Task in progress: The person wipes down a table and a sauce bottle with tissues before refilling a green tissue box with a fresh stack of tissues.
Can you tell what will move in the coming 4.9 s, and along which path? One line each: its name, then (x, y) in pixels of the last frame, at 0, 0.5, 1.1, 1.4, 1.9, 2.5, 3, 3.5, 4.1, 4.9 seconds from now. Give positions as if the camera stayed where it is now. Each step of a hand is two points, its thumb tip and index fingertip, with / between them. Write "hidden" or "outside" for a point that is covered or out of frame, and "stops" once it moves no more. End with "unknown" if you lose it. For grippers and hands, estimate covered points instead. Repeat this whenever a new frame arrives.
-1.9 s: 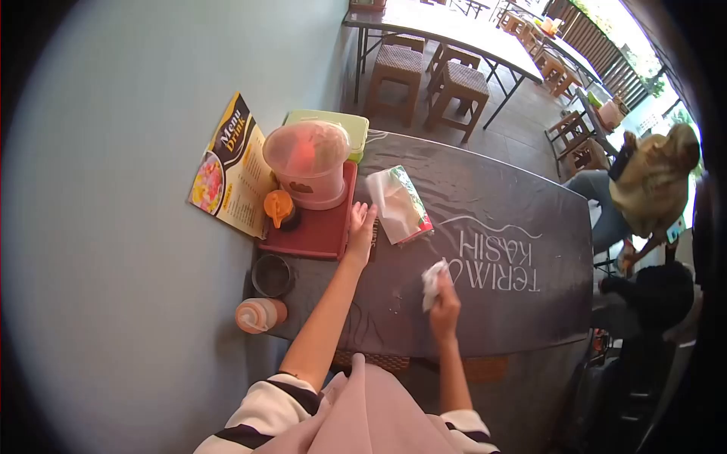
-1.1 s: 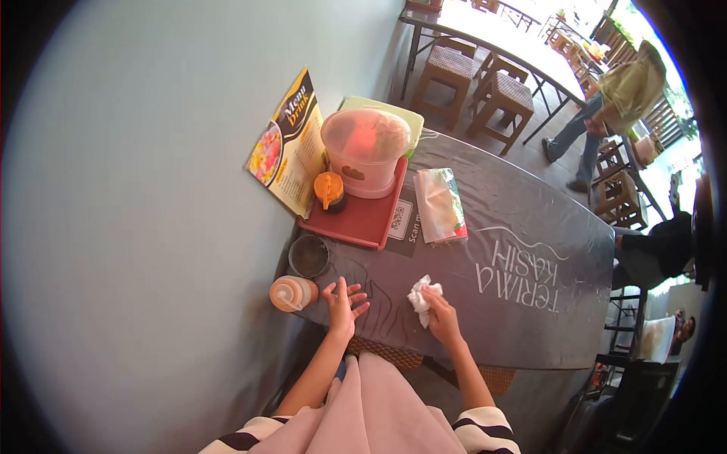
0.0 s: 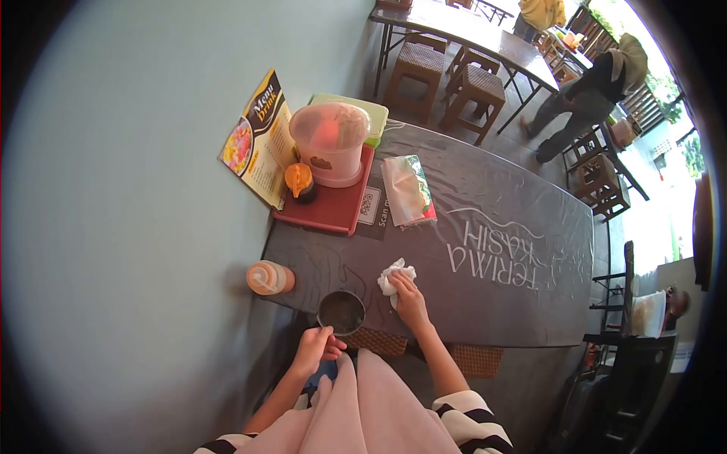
small round black container: (341, 313) (336, 349) (354, 343) (361, 335) (359, 331) (349, 333) stops
crumpled white tissue: (395, 280) (413, 241) (433, 268) (410, 286) (370, 311) (430, 265) (355, 314) (419, 294) (408, 290) (396, 312)
left hand: (327, 325)/(332, 338) (323, 357)/(323, 369) (343, 349)/(344, 358) (353, 341)/(354, 349) (353, 336)/(355, 345) (342, 340)/(344, 349) (343, 340)/(345, 348) (341, 342)/(342, 350) stops
right hand: (402, 288)/(393, 275) (412, 250)/(408, 235) (435, 276)/(432, 260) (415, 294)/(409, 279) (377, 323)/(365, 310) (433, 274)/(433, 259) (361, 326)/(351, 317) (426, 300)/(423, 289) (407, 299)/(405, 286) (392, 325)/(391, 310)

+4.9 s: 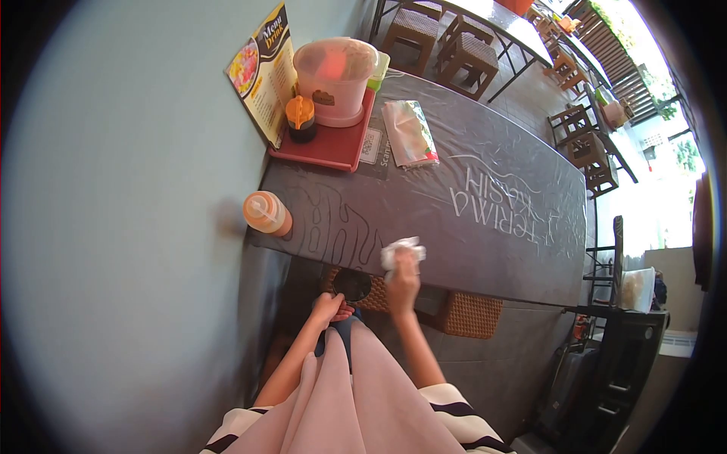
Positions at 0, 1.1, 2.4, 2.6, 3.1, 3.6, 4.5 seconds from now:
crumpled white tissue: (402, 254) (476, 241) (442, 256) (507, 280) (378, 267) (476, 271) (482, 192)
right hand: (398, 269)/(397, 252) (474, 243)/(478, 233) (446, 262)/(450, 247) (509, 284)/(516, 275) (376, 284)/(373, 267) (473, 277)/(479, 265) (484, 196)/(486, 184)

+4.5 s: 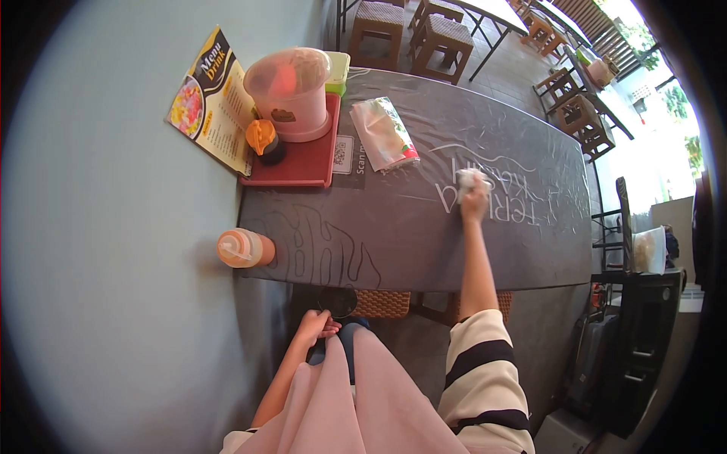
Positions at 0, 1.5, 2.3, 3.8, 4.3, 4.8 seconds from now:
small round black container: (337, 301) (340, 298) (342, 300) (316, 297) (320, 297) (310, 297)
crumpled white tissue: (470, 183) (386, 258) (408, 238) (320, 272) (305, 225) (352, 190)
left hand: (328, 312)/(331, 320) (331, 309)/(334, 318) (335, 310)/(336, 319) (309, 308)/(313, 316) (314, 310)/(317, 316) (305, 308)/(309, 315)
right hand: (474, 186)/(474, 173) (398, 266)/(392, 248) (418, 241)/(415, 227) (337, 284)/(318, 277) (315, 243)/(301, 230) (364, 196)/(358, 183)

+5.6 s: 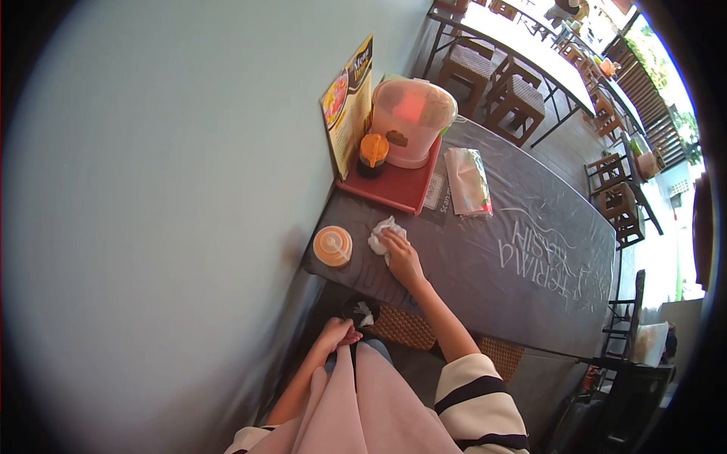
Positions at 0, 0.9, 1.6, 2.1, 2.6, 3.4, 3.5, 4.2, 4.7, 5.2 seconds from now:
small round black container: (360, 312) (357, 326) (395, 304) (407, 281) (403, 277) (398, 263) (396, 262) (393, 262) (393, 262) (399, 262)
crumpled white tissue: (386, 236) (388, 310) (430, 306) (408, 282) (401, 277) (393, 259) (392, 259) (398, 262) (421, 252) (471, 244)
crumpled white tissue: (365, 313) (359, 330) (397, 309) hidden hidden hidden hidden hidden (395, 263) (397, 265)
left hand: (351, 323)/(351, 332) (343, 337)/(345, 346) (381, 317)/(381, 330) (392, 298)/(397, 309) (388, 288)/(393, 301) (384, 279)/(389, 290) (384, 279)/(389, 290) (388, 281)/(378, 281) (392, 281)/(392, 267) (393, 276)/(394, 266)
right hand: (391, 250)/(381, 237) (393, 315)/(396, 304) (432, 311)/(448, 306) (405, 303)/(408, 290) (467, 258)/(472, 245) (396, 271)/(395, 256) (399, 268)/(398, 257) (411, 264)/(416, 263) (435, 255)/(435, 256) (482, 246)/(484, 243)

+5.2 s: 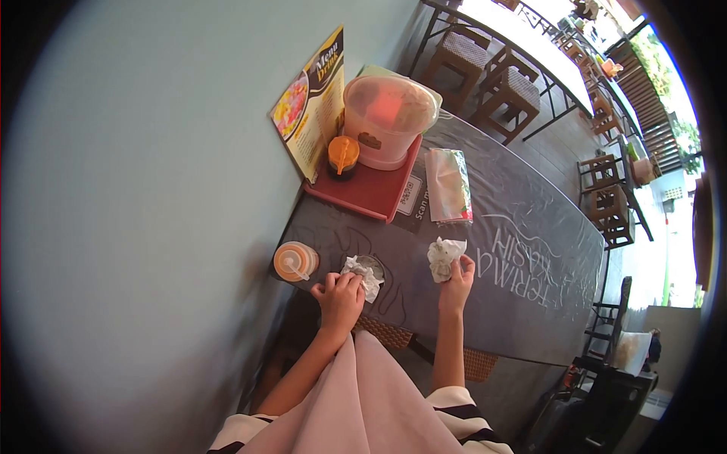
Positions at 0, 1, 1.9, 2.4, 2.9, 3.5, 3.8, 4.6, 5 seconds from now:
small round black container: (366, 276) (365, 275) (344, 313) (337, 332) (346, 324) (349, 322) (347, 327) (338, 319) (335, 319)
crumpled white tissue: (445, 257) (417, 245) (397, 273) (414, 261) (440, 247) (390, 283) (352, 307) (343, 299) (337, 279)
crumpled white tissue: (363, 278) (360, 279) (339, 318) (334, 333) (345, 324) (349, 322) (348, 330) (337, 321) (334, 317)
left hand: (359, 289)/(360, 279) (343, 282)/(336, 268) (323, 322)/(312, 300) (319, 333)/(309, 318) (333, 319)/(325, 317) (338, 317)/(328, 314) (339, 319)/(328, 317) (326, 313)/(315, 311) (326, 314)/(314, 313)
right hand: (456, 260)/(460, 256) (428, 260)/(425, 241) (408, 278)/(399, 265) (414, 281)/(416, 261) (442, 265)/(442, 248) (400, 295)/(395, 282) (363, 320)/(351, 308) (360, 305)/(347, 298) (347, 292)/(335, 275)

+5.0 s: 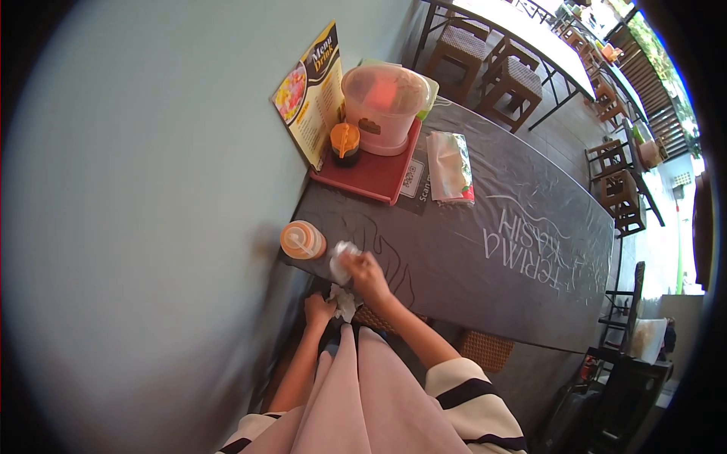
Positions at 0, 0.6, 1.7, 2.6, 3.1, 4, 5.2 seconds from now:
small round black container: (344, 304) (342, 302) (337, 298) (338, 297) (339, 305) (387, 255) (379, 247)
crumpled white tissue: (344, 261) (380, 217) (339, 197) (358, 272) (339, 289) (456, 253) (456, 249)
crumpled white tissue: (343, 303) (342, 302) (336, 299) (336, 299) (348, 289) (379, 260) (384, 248)
left hand: (335, 299)/(323, 299) (331, 299)/(320, 297) (324, 299)/(315, 293) (326, 289)/(316, 290) (327, 296)/(317, 295) (359, 259)/(348, 232) (343, 265)/(335, 248)
right hand: (354, 274)/(342, 257) (376, 229)/(375, 208) (333, 216)/(340, 195) (376, 284)/(361, 272) (355, 302)/(341, 291) (464, 270)/(473, 261) (404, 254)/(404, 245)

